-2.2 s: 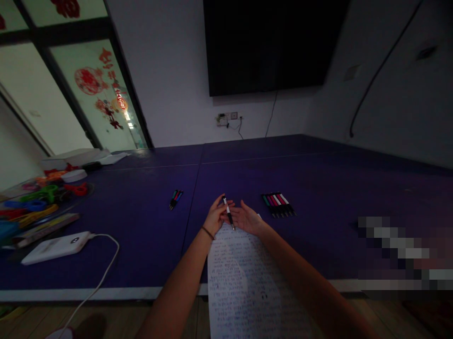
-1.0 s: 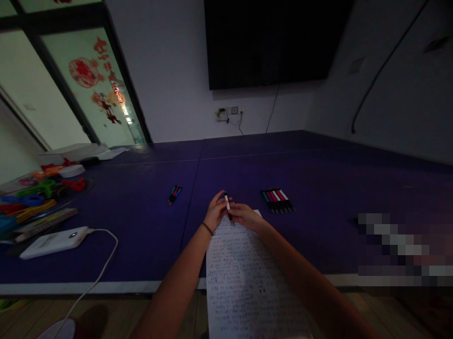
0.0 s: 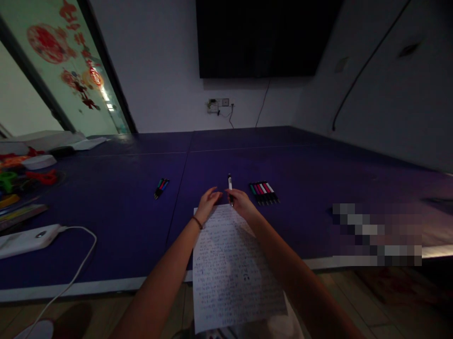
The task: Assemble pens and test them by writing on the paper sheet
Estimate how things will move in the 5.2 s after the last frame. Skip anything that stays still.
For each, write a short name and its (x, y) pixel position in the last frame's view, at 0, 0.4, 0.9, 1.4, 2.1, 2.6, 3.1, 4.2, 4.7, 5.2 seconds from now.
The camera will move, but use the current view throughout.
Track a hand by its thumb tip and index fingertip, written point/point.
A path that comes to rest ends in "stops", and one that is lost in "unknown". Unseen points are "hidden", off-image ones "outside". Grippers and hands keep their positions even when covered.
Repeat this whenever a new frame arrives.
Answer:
white pen with black grip: (230, 188) (282, 196) (282, 223) (278, 224) stops
left hand: (220, 195)/(218, 187) (230, 215)/(228, 202) stops
right hand: (228, 191)/(229, 192) (257, 189)/(256, 191) (258, 221)/(264, 236) (260, 226)/(263, 235) stops

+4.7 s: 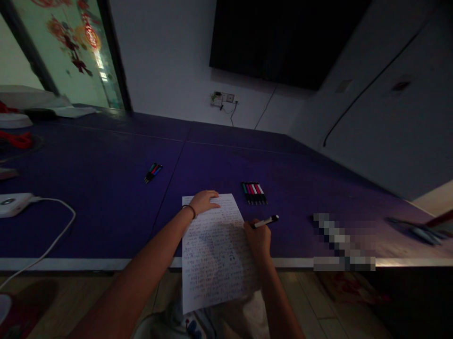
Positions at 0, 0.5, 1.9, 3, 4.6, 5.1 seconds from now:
left hand: (220, 207)/(220, 199) (220, 208)/(219, 199) (220, 207)/(220, 199) (220, 208)/(220, 199) (249, 253)/(243, 254) (250, 257)/(243, 256)

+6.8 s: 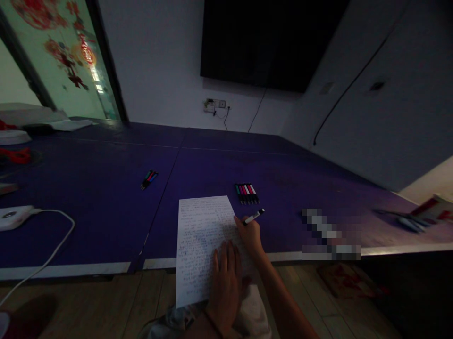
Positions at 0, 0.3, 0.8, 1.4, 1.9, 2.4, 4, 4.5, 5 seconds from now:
white pen with black grip: (251, 218) (258, 221) (255, 220) (255, 220) (256, 220) (256, 219) (321, 273) (266, 234) (235, 212)
left hand: (248, 276)/(238, 249) (246, 273)/(238, 249) (244, 272)/(237, 250) (245, 272)/(238, 249) (246, 273)/(237, 249) (246, 273)/(238, 249) (245, 275)/(238, 249) (240, 271)/(232, 246) (230, 267)/(232, 250)
right hand: (237, 218)/(243, 228) (240, 220)/(245, 229) (242, 223)/(246, 230) (243, 223)/(245, 230) (243, 223)/(246, 230) (244, 223)/(246, 229) (264, 242)/(263, 242) unknown

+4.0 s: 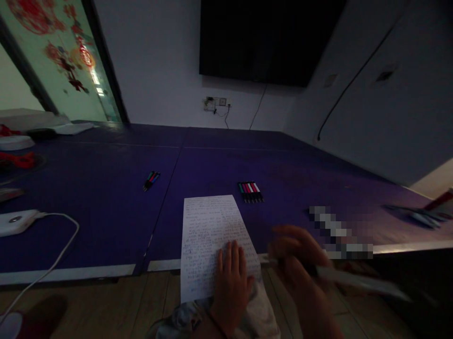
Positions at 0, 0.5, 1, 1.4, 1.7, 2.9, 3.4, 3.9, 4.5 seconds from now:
white pen with black grip: (333, 275) (274, 235) (241, 212) (223, 199) (220, 205) (218, 210) (213, 200) (215, 200) (233, 191)
left hand: (252, 276)/(244, 249) (246, 271)/(237, 246) (235, 267)/(238, 250) (205, 200)/(208, 195) (212, 194)/(215, 192) (216, 204)/(214, 191) (211, 198)/(205, 187) (210, 200)/(210, 189) (230, 190)/(229, 183)

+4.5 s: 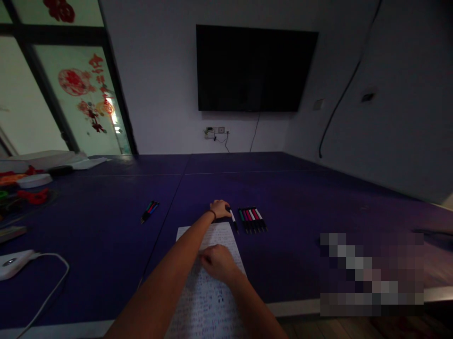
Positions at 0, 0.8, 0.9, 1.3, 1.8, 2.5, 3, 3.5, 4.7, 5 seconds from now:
blue pen with black grip: (151, 212) (151, 212) (151, 212) (151, 212) (151, 212) (151, 212) (151, 212) (151, 212) (157, 212) (165, 208)
left hand: (231, 218)/(230, 209) (233, 219)/(238, 208) (233, 218)/(238, 210) (235, 218)/(237, 209) (239, 218)/(238, 210) (239, 217)/(239, 209) (238, 217)/(239, 209) (216, 211)/(218, 202) (148, 217)/(152, 216) (161, 212)/(165, 209)
right hand: (203, 259)/(204, 265) (203, 257)/(204, 263) (203, 257)/(204, 263) (203, 258)/(203, 263) (204, 259)/(203, 262) (204, 259)/(204, 262) (204, 260)/(203, 262) (203, 257)/(206, 265) (206, 253)/(212, 264) (205, 249)/(211, 261)

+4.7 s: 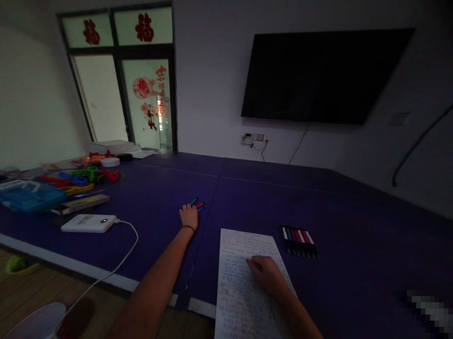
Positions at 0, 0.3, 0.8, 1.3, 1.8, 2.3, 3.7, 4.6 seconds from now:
blue pen with black grip: (200, 208) (209, 206) (260, 248) (260, 246) (262, 247) (262, 247) (250, 229) (265, 240)
left hand: (194, 210)/(195, 210) (206, 210)/(209, 207) (262, 243)/(264, 243) (261, 244)/(264, 242) (264, 247)/(267, 244) (263, 246)/(265, 243) (245, 225)/(246, 225) (260, 243)/(258, 241)
right hand: (249, 262)/(254, 274) (249, 258)/(254, 271) (280, 227)/(262, 227) (264, 237)/(261, 230) (275, 229)/(258, 230) (269, 231)/(257, 230) (266, 232)/(268, 248) (274, 230)/(282, 247)

